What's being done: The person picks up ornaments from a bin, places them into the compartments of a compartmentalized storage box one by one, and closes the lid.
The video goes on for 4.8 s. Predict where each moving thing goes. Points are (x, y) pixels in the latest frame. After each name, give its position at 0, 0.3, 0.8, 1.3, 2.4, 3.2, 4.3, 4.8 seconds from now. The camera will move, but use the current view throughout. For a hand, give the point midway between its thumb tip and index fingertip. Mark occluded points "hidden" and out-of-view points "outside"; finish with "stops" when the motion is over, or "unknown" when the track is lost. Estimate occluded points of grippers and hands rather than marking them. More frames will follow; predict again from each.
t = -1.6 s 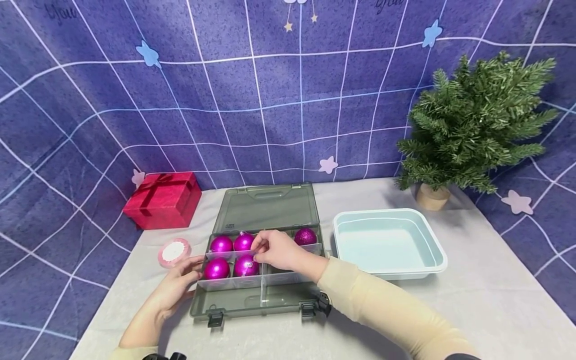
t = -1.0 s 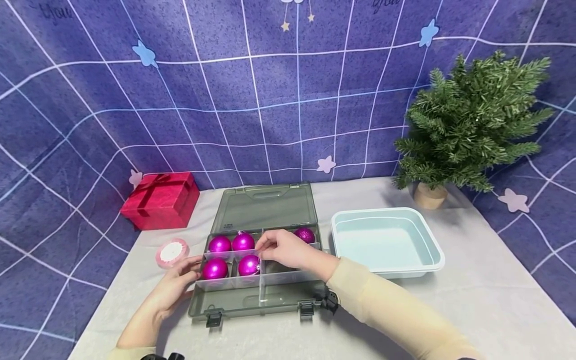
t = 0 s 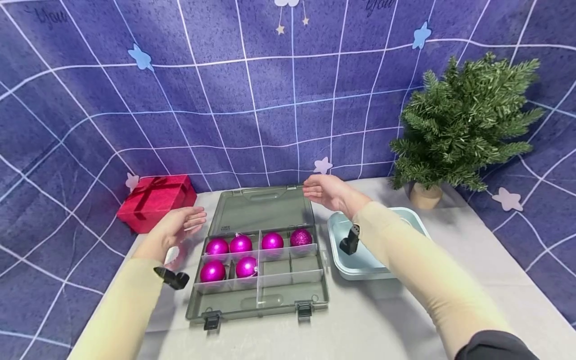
translucent gray compartment box with hinged lid: (260, 256) (260, 256) (260, 255) (260, 254) (255, 253) (257, 270) stops
left hand: (196, 210) (198, 206) (205, 201) (203, 196) (172, 207) (174, 287) (186, 295) (236, 300)
right hand: (299, 184) (297, 180) (298, 189) (297, 188) (309, 188) (317, 266) (316, 287) (316, 287)

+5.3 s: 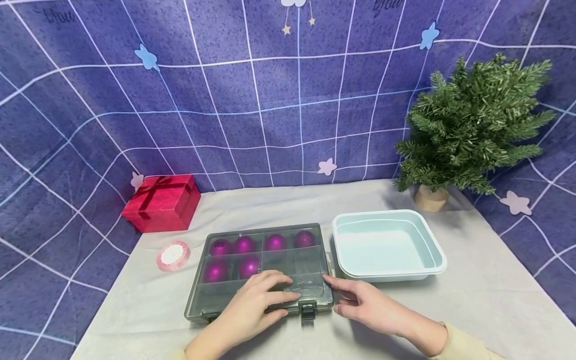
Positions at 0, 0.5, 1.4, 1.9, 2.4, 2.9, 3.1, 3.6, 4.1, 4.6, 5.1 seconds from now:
left hand: (287, 306) (290, 307) (292, 308) (291, 307) (288, 308) (288, 308) (288, 308) (288, 308) (279, 306) (206, 305) (204, 309)
right hand: (321, 290) (332, 312) (306, 328) (305, 323) (306, 322) (300, 305) (299, 303) (299, 306) (300, 307) (301, 306) (252, 340)

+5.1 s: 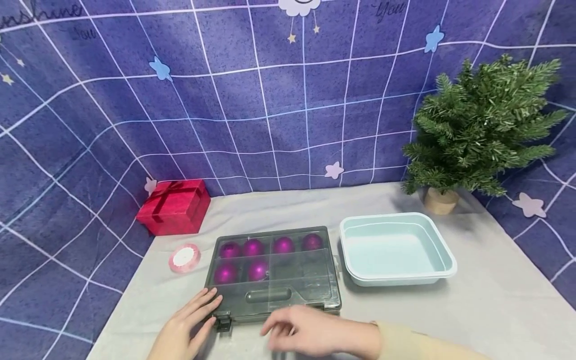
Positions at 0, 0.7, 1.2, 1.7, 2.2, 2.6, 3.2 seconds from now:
right hand: (260, 341) (220, 341) (218, 337) (221, 339) (223, 319) (224, 310) (225, 310)

